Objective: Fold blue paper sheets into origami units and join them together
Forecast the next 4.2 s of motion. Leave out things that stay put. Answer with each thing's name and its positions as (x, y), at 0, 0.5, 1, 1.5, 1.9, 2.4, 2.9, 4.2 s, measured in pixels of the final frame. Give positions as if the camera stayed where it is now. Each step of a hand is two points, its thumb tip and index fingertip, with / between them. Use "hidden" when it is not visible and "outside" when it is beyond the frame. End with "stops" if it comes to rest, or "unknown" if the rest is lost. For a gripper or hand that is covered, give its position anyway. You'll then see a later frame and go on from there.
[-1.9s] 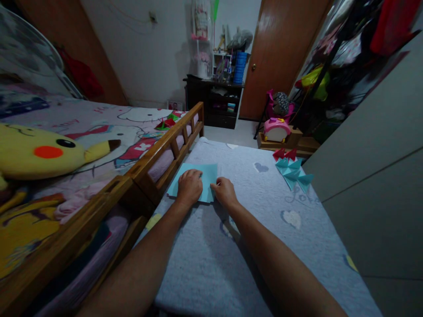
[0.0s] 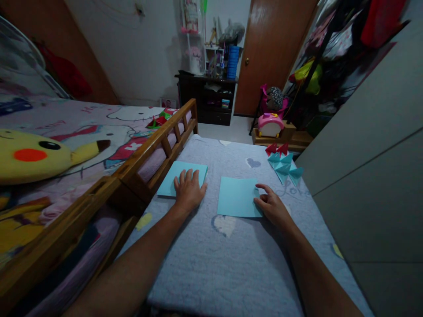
light blue square paper sheet: (239, 196) (239, 193) (244, 200) (239, 205) (237, 211) stops
left hand: (204, 183)/(199, 171) (230, 208)/(234, 203) (226, 205)/(232, 208) (220, 212)/(221, 214) (218, 218)/(222, 211) (217, 213)/(219, 211) (233, 237)/(240, 218) (234, 236)/(239, 217)
right hand: (255, 199)/(254, 189) (259, 201)/(252, 192) (257, 204)/(249, 198) (255, 215)/(255, 222) (253, 215)/(253, 213) (252, 216)/(250, 213) (251, 216)/(249, 214) (251, 216)/(247, 212)

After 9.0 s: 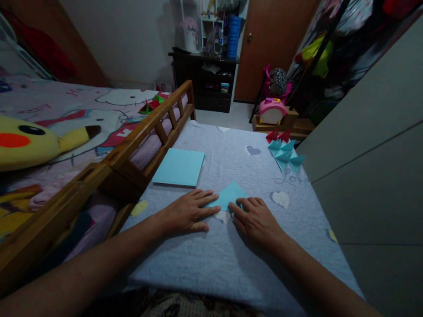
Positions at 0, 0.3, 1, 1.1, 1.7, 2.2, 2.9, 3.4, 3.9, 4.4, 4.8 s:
left hand: (208, 232)/(220, 210) (197, 220)/(204, 210) (211, 224)/(216, 212) (210, 223)/(214, 213) (208, 213)/(215, 203) (212, 206)/(216, 201) (212, 208)/(216, 205) (213, 207)/(217, 204) (216, 210)/(223, 204) (229, 208)/(225, 209) (229, 203)/(226, 205)
right hand: (234, 217)/(229, 208) (227, 228)/(224, 209) (222, 233)/(220, 208) (223, 233)/(221, 209) (226, 230)/(226, 207) (226, 230)/(226, 208) (226, 230)/(226, 208) (226, 229)/(226, 207) (226, 229)/(226, 206) (244, 204)/(238, 194) (239, 191)/(240, 189)

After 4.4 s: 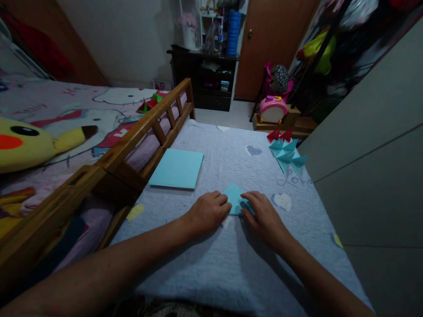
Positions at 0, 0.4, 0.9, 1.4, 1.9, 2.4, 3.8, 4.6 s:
left hand: (229, 211)/(225, 213) (229, 206)/(226, 209) (226, 206)/(229, 185) (228, 194)/(227, 200) (228, 194)/(224, 201) (228, 194)/(225, 201) (236, 219)/(238, 206) (235, 220)/(238, 205)
right hand: (244, 208)/(238, 197) (239, 194)/(241, 191) (239, 193)/(240, 197) (236, 193)/(241, 201) (235, 193)/(239, 201) (235, 192)/(239, 201) (238, 189)/(239, 192) (240, 189)/(240, 184)

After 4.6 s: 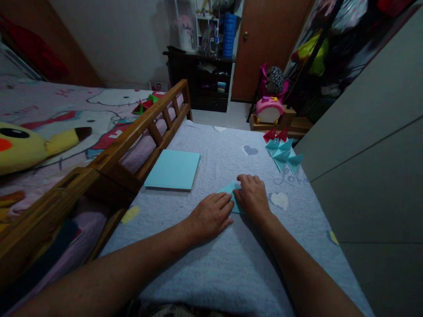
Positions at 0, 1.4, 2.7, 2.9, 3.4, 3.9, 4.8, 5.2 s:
light blue square paper sheet: (233, 198) (232, 199) (232, 201) (233, 200) (234, 197) (234, 197) (233, 212) (226, 216)
left hand: (232, 220)/(235, 205) (204, 227)/(202, 211) (200, 222)/(201, 212) (213, 214)/(217, 194) (218, 204)/(220, 179) (218, 203)/(219, 200) (215, 205)/(226, 202) (221, 203)/(220, 178)
right hand: (237, 189)/(237, 184) (212, 232)/(213, 207) (269, 225)/(265, 215) (254, 213)/(256, 205) (258, 208)/(259, 208) (254, 218)/(250, 218) (252, 221)/(239, 222) (253, 230)/(233, 226)

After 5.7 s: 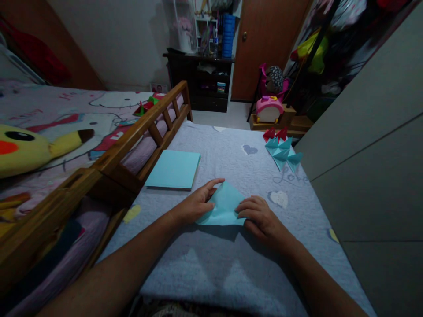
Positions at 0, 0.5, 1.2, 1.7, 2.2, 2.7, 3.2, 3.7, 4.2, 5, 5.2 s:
left hand: (219, 209)/(225, 182) (222, 211)/(232, 191) (226, 203)/(224, 208) (226, 204)/(224, 209) (227, 202)/(224, 210) (225, 201)/(223, 206) (225, 201)/(223, 207) (225, 201)/(223, 207) (225, 200)/(222, 207) (224, 196)/(222, 201) (223, 196)/(222, 202)
right hand: (243, 220)/(236, 222) (241, 207)/(246, 214) (241, 206)/(240, 192) (241, 201)/(243, 211) (241, 201)/(244, 212) (242, 201)/(245, 212) (242, 201)/(245, 212) (242, 201)/(244, 209) (241, 200)/(245, 210) (241, 195)/(246, 206) (240, 197)/(244, 206)

